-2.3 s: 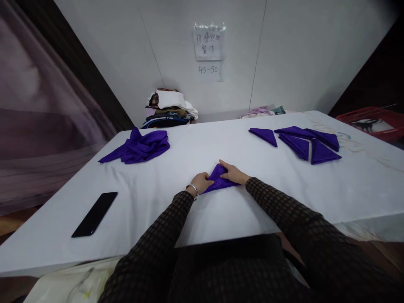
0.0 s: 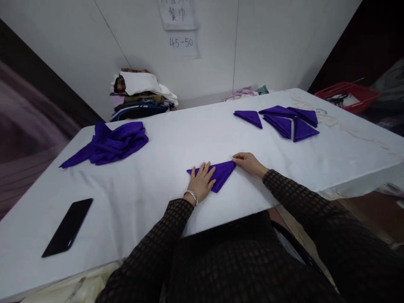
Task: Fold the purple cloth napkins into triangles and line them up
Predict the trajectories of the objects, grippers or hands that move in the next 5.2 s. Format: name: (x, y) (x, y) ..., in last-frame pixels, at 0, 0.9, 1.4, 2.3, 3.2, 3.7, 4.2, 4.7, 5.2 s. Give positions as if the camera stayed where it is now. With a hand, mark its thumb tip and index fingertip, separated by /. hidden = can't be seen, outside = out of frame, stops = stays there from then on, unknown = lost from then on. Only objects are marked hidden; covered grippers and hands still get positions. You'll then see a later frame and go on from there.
purple napkin folded into a triangle: (219, 173) (216, 179) (211, 179) (211, 178) (215, 179) (216, 178) (215, 175) (212, 154) (210, 155)
left hand: (214, 180)/(215, 168) (216, 182)/(219, 171) (200, 174)/(199, 167) (188, 170)/(191, 171) (214, 182)/(212, 169) (205, 172)/(204, 169) (204, 169)/(202, 168) (207, 153)/(206, 144) (215, 160)/(216, 149)
right hand: (233, 160)/(232, 160) (211, 175)/(209, 163) (215, 179)/(214, 165) (215, 179)/(215, 165) (215, 179)/(215, 165) (225, 171)/(221, 166) (228, 169)/(228, 167) (222, 148)/(220, 143) (205, 151)/(203, 142)

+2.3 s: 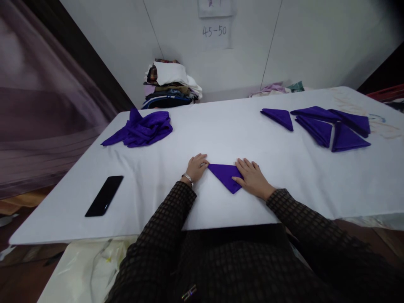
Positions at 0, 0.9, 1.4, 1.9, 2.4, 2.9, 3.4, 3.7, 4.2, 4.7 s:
purple napkin folded into a triangle: (229, 176) (232, 177) (233, 176) (233, 174) (232, 151) (231, 152) (231, 153) (234, 153) (232, 151) (224, 156)
left hand: (206, 164)/(209, 165) (232, 181)/(231, 167) (223, 169)/(222, 166) (222, 166)/(220, 164) (227, 149)/(227, 140) (234, 158)/(237, 147) (235, 158)/(236, 147) (236, 158)/(236, 148) (237, 156)/(230, 143) (230, 150)/(229, 151)
right hand: (233, 178)/(234, 163) (233, 177)/(234, 163) (244, 171)/(241, 165) (247, 169)/(247, 167) (243, 147)/(242, 141) (226, 147)/(225, 138) (226, 146)/(232, 139) (238, 146)/(242, 139) (248, 150)/(251, 142) (240, 159)/(243, 148)

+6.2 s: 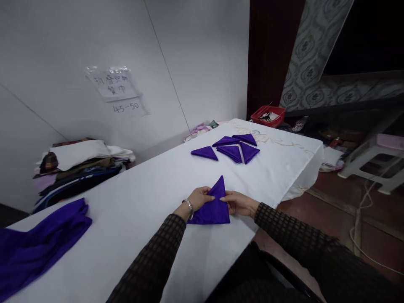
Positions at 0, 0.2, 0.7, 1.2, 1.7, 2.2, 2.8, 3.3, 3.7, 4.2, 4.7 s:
purple napkin folded into a triangle: (215, 208) (215, 195) (228, 163) stops
left hand: (217, 198)/(215, 195) (210, 186)/(210, 182) (202, 204)/(205, 199) (202, 203)/(205, 199) (202, 204)/(205, 199) (201, 203)/(204, 199) (202, 203)/(205, 200) (194, 230)/(198, 220) (172, 277)/(177, 256) unknown
right hand: (220, 200)/(215, 196) (221, 194)/(218, 190) (229, 163)/(229, 161) unknown

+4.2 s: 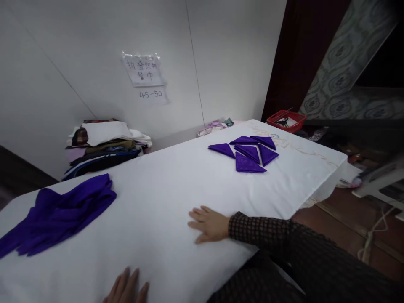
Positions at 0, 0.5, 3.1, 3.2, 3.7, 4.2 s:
purple cloth napkin: (68, 217) (68, 217) (148, 221) (149, 220) (157, 226) (167, 229)
right hand: (198, 242)/(189, 222) (243, 251)/(231, 234) (191, 235)/(187, 231) (189, 236)/(184, 233) (202, 225)/(198, 220) (220, 225)/(215, 221)

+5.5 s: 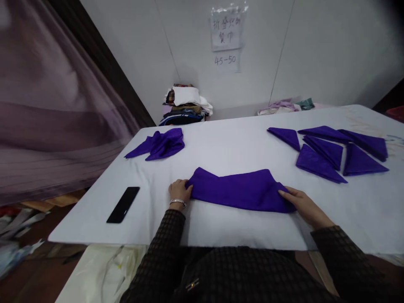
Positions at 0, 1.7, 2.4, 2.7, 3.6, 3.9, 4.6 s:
purple cloth napkin: (239, 190) (239, 192) (239, 192) (238, 192) (236, 208) (226, 204) (226, 152)
left hand: (191, 185)/(188, 182) (169, 181)/(171, 185) (163, 178)/(165, 183) (165, 176)/(167, 181) (200, 185)/(203, 189) (164, 177)/(167, 176) (166, 100)/(165, 108)

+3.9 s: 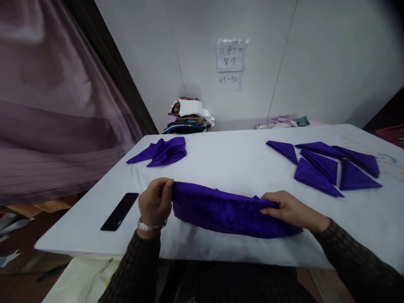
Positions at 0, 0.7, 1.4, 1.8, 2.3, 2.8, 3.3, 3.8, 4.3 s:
purple cloth napkin: (229, 212) (228, 161) (231, 178) (231, 192) (232, 192) (234, 200) (238, 199) (237, 188) (237, 188)
left hand: (170, 182)/(172, 182) (177, 112)/(174, 118) (192, 201)/(190, 205) (198, 235)/(196, 220) (178, 229)/(187, 220) (179, 224)/(181, 222) (191, 193)/(189, 193) (196, 169)/(195, 171) (193, 168)/(193, 172)

